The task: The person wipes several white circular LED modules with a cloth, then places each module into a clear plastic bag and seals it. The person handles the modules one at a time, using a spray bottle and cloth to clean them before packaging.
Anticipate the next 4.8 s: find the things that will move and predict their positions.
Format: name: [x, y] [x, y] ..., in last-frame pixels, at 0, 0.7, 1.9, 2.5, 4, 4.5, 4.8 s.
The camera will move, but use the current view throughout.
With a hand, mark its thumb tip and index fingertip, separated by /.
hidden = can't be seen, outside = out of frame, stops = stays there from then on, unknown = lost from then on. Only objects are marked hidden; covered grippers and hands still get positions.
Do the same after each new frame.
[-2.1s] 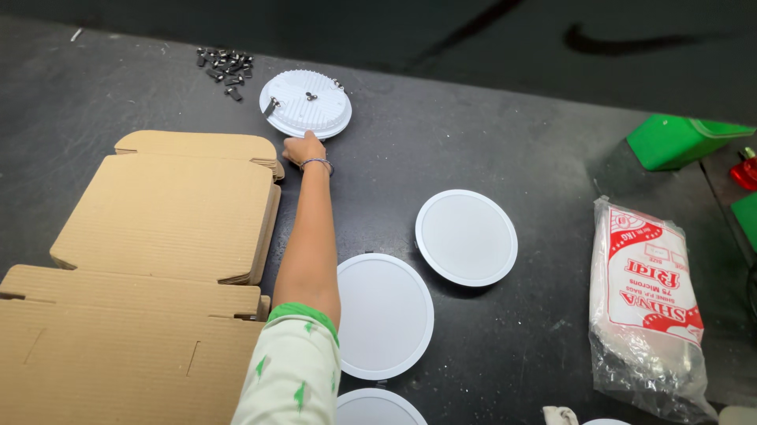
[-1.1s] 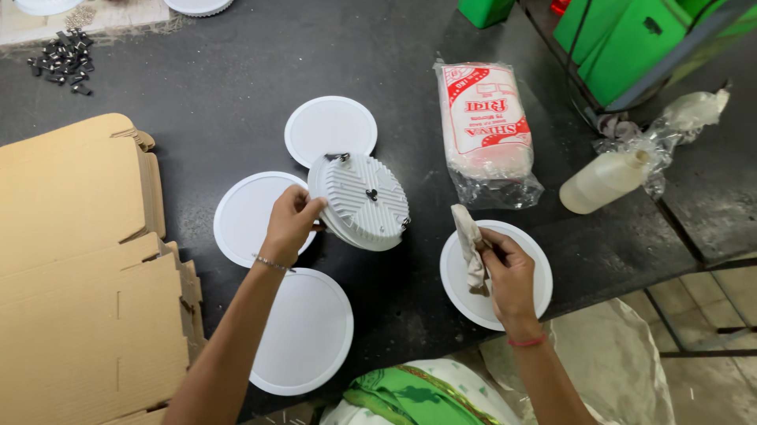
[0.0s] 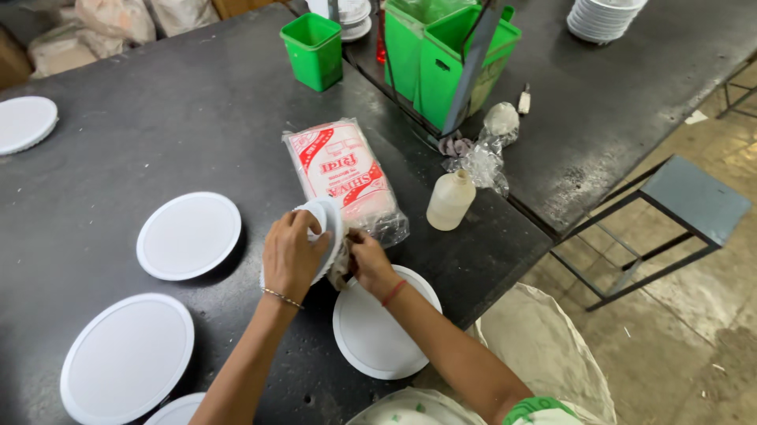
white round LED module: [331, 236] [311, 216] [298, 221] [298, 221] [298, 221] [308, 215] [304, 217]
white round LED module: [302, 242] [269, 340] [276, 322] [276, 326] [259, 333] stops
off-white cleaning cloth: [342, 262] [349, 190] [249, 276] [252, 263] [344, 297] [291, 241] [333, 181]
left hand: [327, 234]/[312, 229] [216, 348]/[206, 346] [245, 358]/[223, 335] [246, 362]/[226, 339] [221, 318]/[210, 297] [258, 229]/[274, 230] [271, 236]/[268, 225]
right hand: [347, 245]/[340, 228] [343, 184]/[337, 173] [262, 297]/[243, 293] [238, 289]/[226, 287] [339, 309]/[332, 299] [302, 246]/[285, 239] [322, 188]/[320, 188]

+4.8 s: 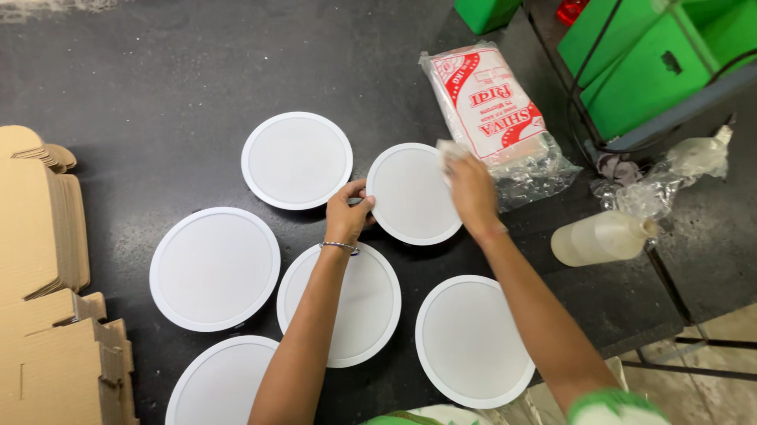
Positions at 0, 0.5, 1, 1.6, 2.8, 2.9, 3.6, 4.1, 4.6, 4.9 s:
off-white cleaning cloth: [452, 157] [382, 214] [500, 257] [540, 284] stops
clear plastic bag: [639, 198] [639, 198] [639, 198] [639, 198] [649, 245] [668, 253] outside outside outside outside
left hand: [373, 198]/[371, 184] [367, 186]/[369, 184] [341, 222]/[324, 192] [293, 319]/[288, 297] [638, 271]/[643, 220] [636, 267]/[632, 218] [715, 354]/[710, 321] [508, 379]/[514, 382] outside outside
right hand: [447, 168]/[443, 166] [403, 232]/[388, 219] [518, 276]/[517, 261] [614, 289]/[619, 278] [692, 243]/[685, 246] [718, 261]/[714, 262] outside outside outside outside

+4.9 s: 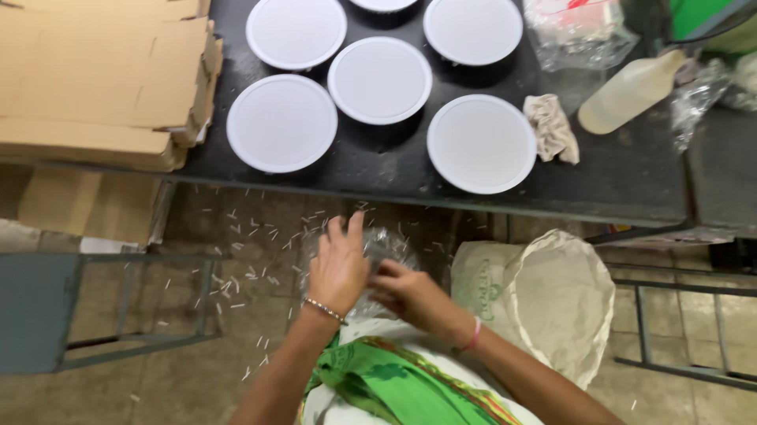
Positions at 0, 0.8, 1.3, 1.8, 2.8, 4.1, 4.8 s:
white round LED module: [481, 144] [489, 137] [568, 74] [524, 174] [537, 170] [508, 147] [460, 150]
clear plastic bag: [373, 266] [431, 217] [487, 190] [424, 182] [498, 94] [476, 129] [479, 147]
left hand: [368, 255]/[357, 208] [395, 213]/[411, 201] [444, 182]/[460, 136] [496, 144]/[508, 108] [489, 167]/[492, 136] [537, 190]/[528, 206] [525, 223]/[516, 233]
right hand: [373, 299]/[361, 283] [492, 176]/[486, 157] [652, 75]/[642, 64] [595, 167]/[583, 161] [591, 196]/[584, 180] [552, 177]/[544, 155] [495, 183]/[491, 168]

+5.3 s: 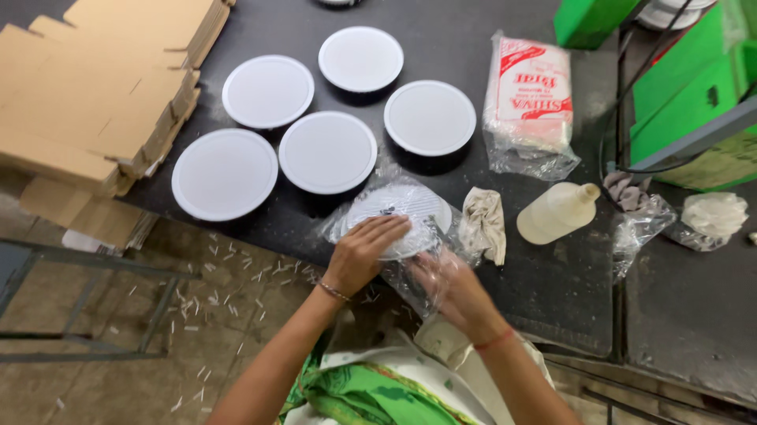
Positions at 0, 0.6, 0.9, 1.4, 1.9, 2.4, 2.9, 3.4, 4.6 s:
white round LED module: [399, 221] [390, 230] [385, 235] [380, 237] [372, 234] [380, 239] [385, 242] [398, 238] [451, 44]
clear plastic bag: [400, 230] [390, 208] [385, 216] [383, 219] [376, 214] [383, 224] [388, 228] [402, 224] [454, 41]
left hand: [382, 241]/[405, 219] [370, 193]/[369, 188] [371, 171]/[368, 167] [382, 157]/[386, 146] [371, 150]/[375, 138] [393, 198]/[394, 178] [397, 184]/[400, 174] [394, 192]/[404, 181] [279, 160]/[276, 147]
right hand: [434, 259]/[425, 242] [428, 190]/[415, 183] [402, 192]/[397, 181] [391, 193]/[390, 187] [386, 188]/[389, 190] [405, 187]/[405, 197] [412, 192]/[409, 202] [411, 203]/[405, 194] [428, 82]/[451, 63]

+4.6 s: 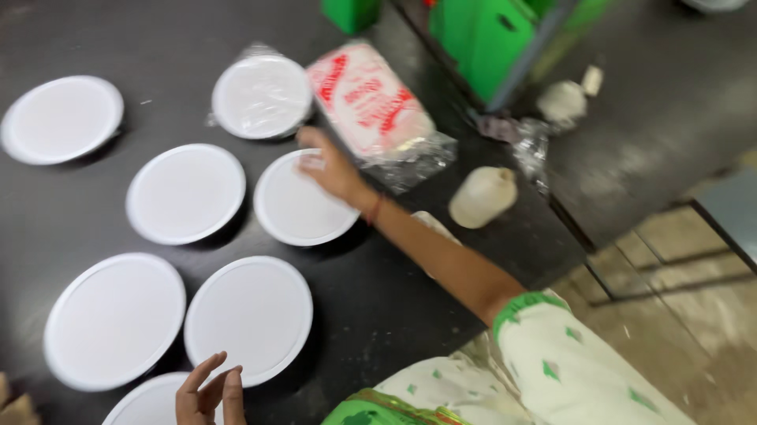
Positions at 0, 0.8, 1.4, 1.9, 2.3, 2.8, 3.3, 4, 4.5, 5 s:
clear plastic bag: [531, 150] [531, 150] [597, 225] [468, 290] [413, 316] [414, 326] [441, 313] [411, 336] [414, 328] [419, 331]
left hand: [231, 370]/[213, 361] [380, 313]/[379, 295] [468, 293]/[438, 255] [422, 286]/[419, 273] [330, 331]/[344, 347] [357, 347]/[358, 360] [370, 334]/[368, 344] [399, 325]/[376, 308] [424, 315]/[377, 293] [518, 319]/[452, 285]
right hand: [298, 166]/[301, 132] [533, 194]/[538, 188] [643, 191]/[641, 192] [521, 293]/[505, 263] [489, 251]/[487, 256] [466, 270]/[457, 274] [452, 336]/[421, 320] [448, 352]/[403, 319] [509, 352]/[469, 316] [442, 230]/[429, 220]

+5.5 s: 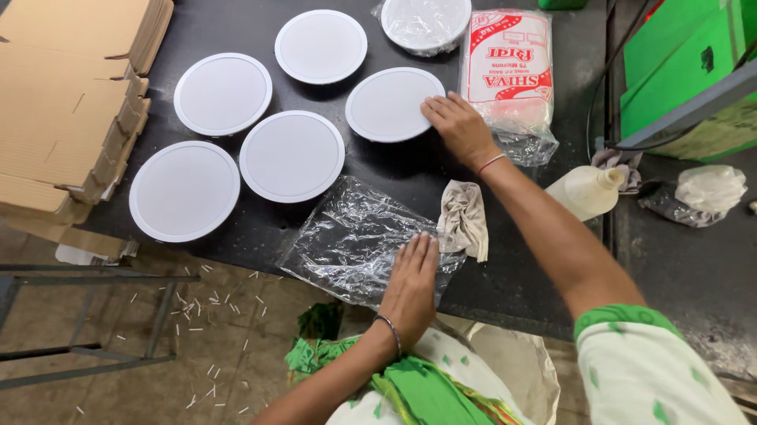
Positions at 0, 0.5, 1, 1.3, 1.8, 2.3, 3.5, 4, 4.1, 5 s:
white round LED module: [395, 104] [519, 213] [480, 327] [479, 325] [458, 296] [452, 295] [440, 240] [418, 215] [409, 210] [339, 235]
clear plastic bag: [364, 244] [364, 239] [357, 233] [366, 227] [367, 220] [369, 222] [420, 207] [429, 225] [423, 221] [371, 227]
left hand: [423, 282]/[430, 238] [421, 252]/[418, 228] [439, 267]/[442, 234] [444, 265]/[447, 235] [438, 296]/[458, 256] [471, 291]/[486, 265] [451, 286]/[471, 258] [380, 256]/[403, 212] [392, 232]/[420, 210] [357, 208]/[358, 193]
right hand: [437, 120]/[424, 104] [584, 173]/[579, 179] [536, 302]/[524, 300] [531, 295]/[519, 293] [515, 277]/[503, 275] [513, 269]/[504, 268] [486, 272]/[480, 258] [478, 247]/[469, 230] [463, 240]/[460, 223] [392, 222]/[384, 207]

